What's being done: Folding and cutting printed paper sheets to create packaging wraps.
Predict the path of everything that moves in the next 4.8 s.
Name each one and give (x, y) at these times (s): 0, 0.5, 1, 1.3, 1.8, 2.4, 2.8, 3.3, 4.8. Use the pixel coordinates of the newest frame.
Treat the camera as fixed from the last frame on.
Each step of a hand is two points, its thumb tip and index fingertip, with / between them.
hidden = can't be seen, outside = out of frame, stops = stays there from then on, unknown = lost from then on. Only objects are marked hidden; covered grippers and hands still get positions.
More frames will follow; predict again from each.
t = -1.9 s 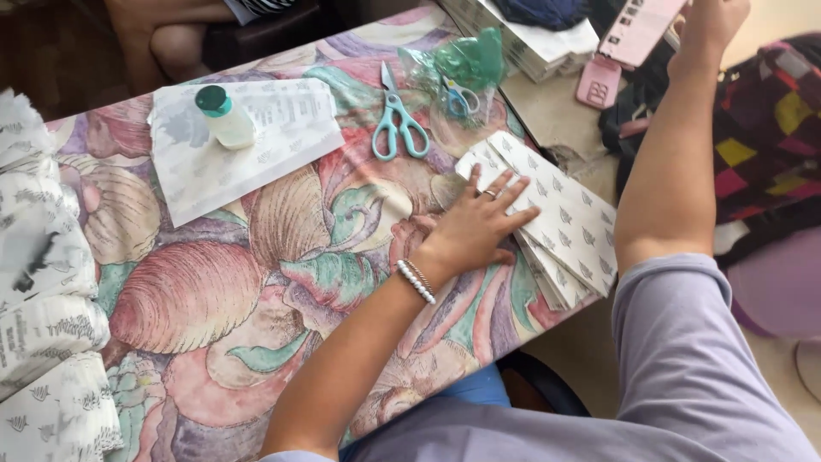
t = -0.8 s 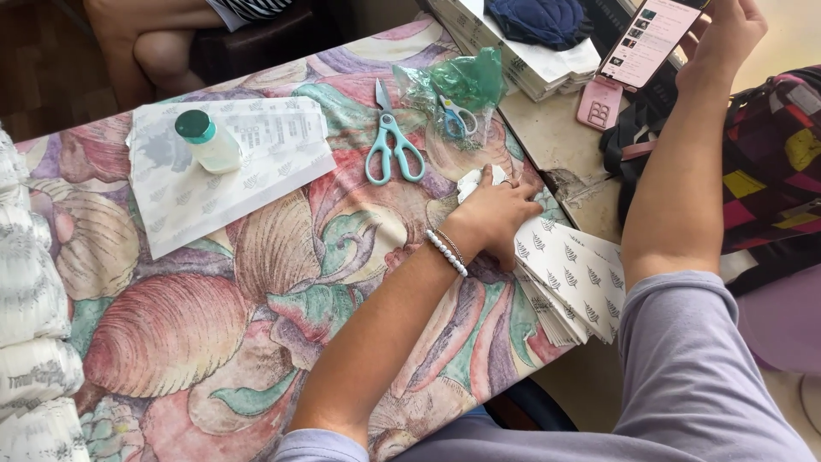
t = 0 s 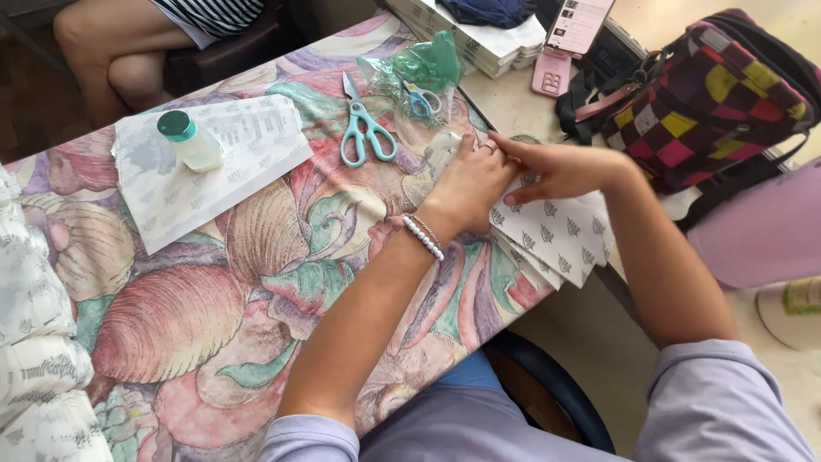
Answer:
stack of folded leaf-print paper wraps: (532, 221) (570, 87) (511, 123) (522, 151) (534, 141) (512, 208) (521, 225) stops
left hand: (480, 216)/(514, 168) (584, 178)/(489, 63) (538, 174)/(481, 154) (542, 191)/(486, 175) (531, 191)/(490, 200) (503, 203)/(479, 215) (503, 204)/(506, 183) stops
right hand: (509, 193)/(487, 145) (542, 134)/(562, 86) (524, 181)/(524, 147) (526, 191)/(536, 156) (520, 196)/(524, 158) (533, 212)/(517, 180) (536, 172)/(545, 143) (617, 20)/outside outside

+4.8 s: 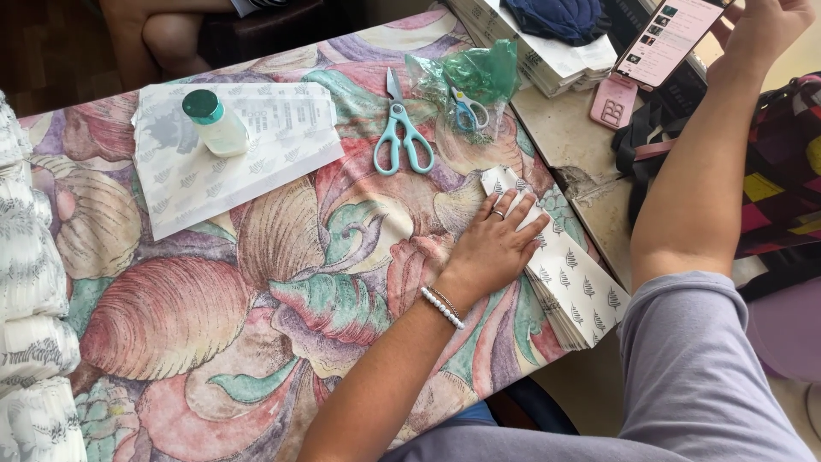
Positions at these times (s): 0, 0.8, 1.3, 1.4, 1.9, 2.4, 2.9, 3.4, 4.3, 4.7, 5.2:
stack of folded leaf-print paper wraps: (559, 267) (560, 269) (565, 263) (563, 262) (555, 245) (573, 255) (650, 170) (568, 244) stops
bunch of printed paper sheets: (233, 154) (233, 154) (233, 154) (233, 154) (233, 154) (233, 154) (233, 154) (233, 154) (237, 139) (231, 140) (232, 134)
left hand: (542, 243)/(548, 215) (539, 245)/(547, 218) (543, 239)/(550, 210) (547, 239)/(549, 215) (514, 225)/(555, 200) (530, 190)/(618, 112) (647, 226)/(595, 202) (522, 289)/(484, 257) (194, 200)/(145, 186) (189, 198)/(198, 210) (194, 198)/(162, 187)
right hand: outside outside outside (599, 124)/(629, 92) (534, 289)/(577, 195) (568, 218)/(574, 215) (627, 223)/(634, 181) (593, 228)/(580, 200) (233, 170)/(231, 163) (224, 188)/(208, 176) (228, 165)/(216, 143)

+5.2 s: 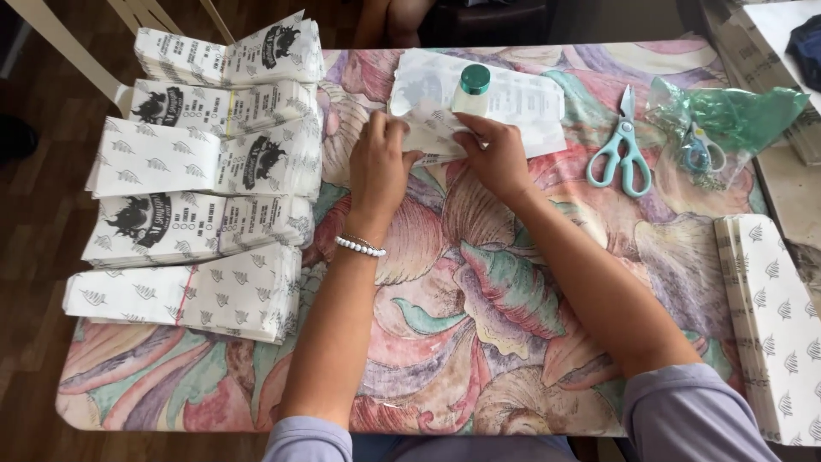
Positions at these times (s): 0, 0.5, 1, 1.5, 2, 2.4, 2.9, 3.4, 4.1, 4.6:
small bottle with green cap: (471, 95) (471, 95) (471, 95) (458, 141) (491, 78) (494, 114) stops
bunch of printed paper sheets: (475, 110) (474, 110) (473, 113) (440, 160) (404, 178) (463, 241) (549, 325) (572, 335) (567, 340) (517, 392)
left hand: (419, 153)/(405, 136) (420, 145)/(412, 151) (417, 146)/(414, 147) (398, 138)/(365, 139) (345, 164)/(321, 140) (398, 236)/(391, 207) (484, 336)/(481, 329) (494, 355)/(490, 325) (482, 350)/(461, 347) (479, 355)/(494, 302)
right hand: (457, 135)/(456, 114) (447, 153)/(446, 119) (439, 150)/(438, 119) (452, 147)/(486, 128) (461, 70)/(515, 19) (540, 241)/(573, 180) (630, 317)/(681, 257) (654, 329)/(710, 292) (660, 373)/(724, 321) (563, 336)/(591, 269)

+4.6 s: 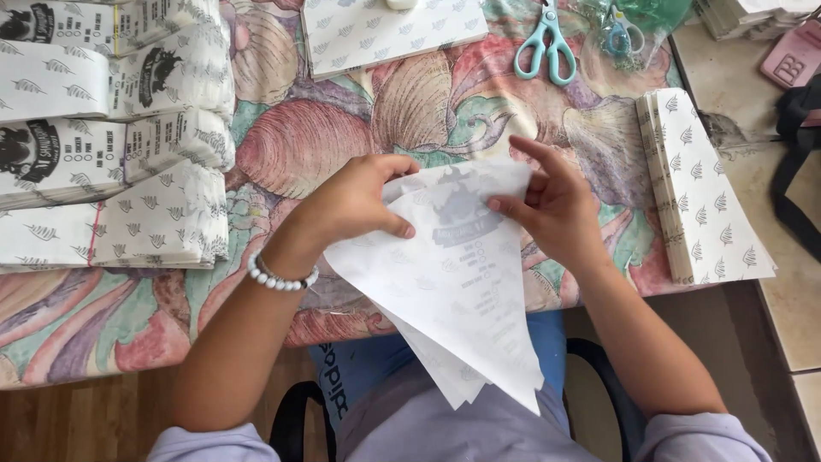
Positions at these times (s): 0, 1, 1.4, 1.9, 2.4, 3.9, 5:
large teal scissors: (546, 38) (546, 38) (546, 38) (546, 38) (546, 38) (550, 101) (517, 149)
bunch of printed paper sheets: (455, 269) (492, 278) (481, 264) (483, 258) (482, 253) (467, 254) (452, 255)
left hand: (413, 236)/(425, 184) (427, 195)/(434, 163) (426, 200)/(432, 165) (438, 170)/(431, 172) (438, 182)/(432, 181) (452, 184)/(443, 122) (439, 181)/(413, 103)
right hand: (496, 210)/(517, 139) (524, 207)/(536, 163) (523, 204)/(540, 151) (522, 204)/(536, 153) (518, 198)/(535, 149) (595, 125)/(550, 96) (565, 144)/(519, 153)

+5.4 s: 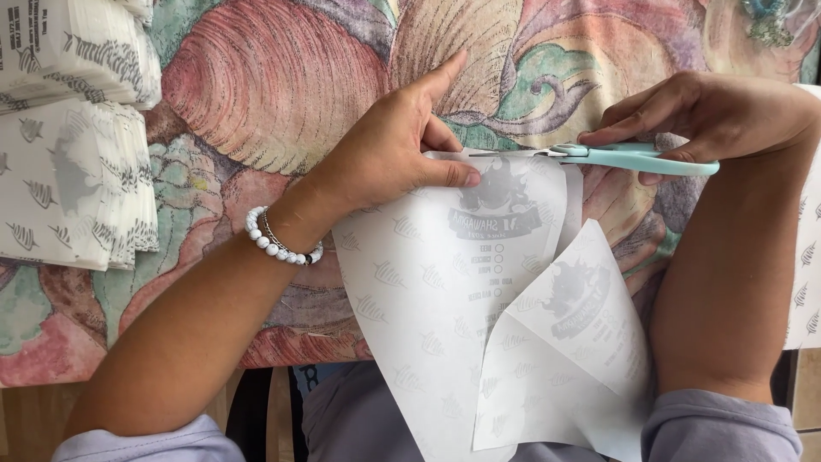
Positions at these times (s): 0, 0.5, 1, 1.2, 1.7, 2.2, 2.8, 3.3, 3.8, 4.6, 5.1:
right hand: (676, 165)/(590, 149) (669, 159)/(589, 150) (662, 162)/(590, 149) (660, 162)/(591, 149) (666, 165)/(591, 148) (654, 172)/(590, 150) (649, 177)/(590, 148) (649, 173)/(591, 147) (646, 180)/(591, 145) (652, 174)/(596, 143) (650, 173)/(596, 143)

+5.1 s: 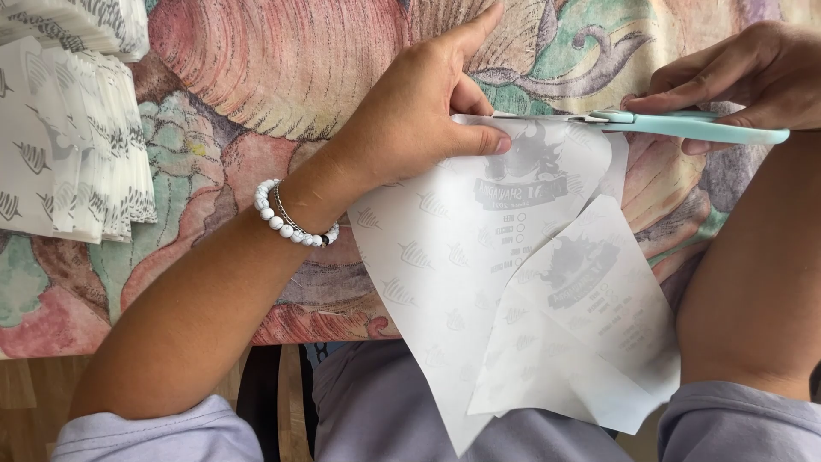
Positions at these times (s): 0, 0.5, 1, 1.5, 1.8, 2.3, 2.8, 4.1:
large teal scissors: (645, 123) (645, 123) (648, 122) (647, 121) (647, 122) (649, 122) (732, 100) (724, 125)
bunch of printed paper sheets: (512, 266) (511, 265) (513, 267) (513, 267) (512, 268) (513, 271) (535, 278) (571, 275)
left hand: (511, 149)/outside (509, 149)/outside (512, 150)/(503, 4) (511, 152)/(507, 4) (510, 154)/(508, 4) (515, 155)/(517, 14) (480, 201)/(511, 81) (575, 156)/(557, 150)
right hand: (699, 142)/(638, 107) (697, 164)/(637, 104) (693, 158)/(637, 105) (686, 159)/(633, 103) (684, 158)/(635, 104) (684, 152)/(630, 104) (772, 164)/(719, 82) (772, 168)/(701, 109)

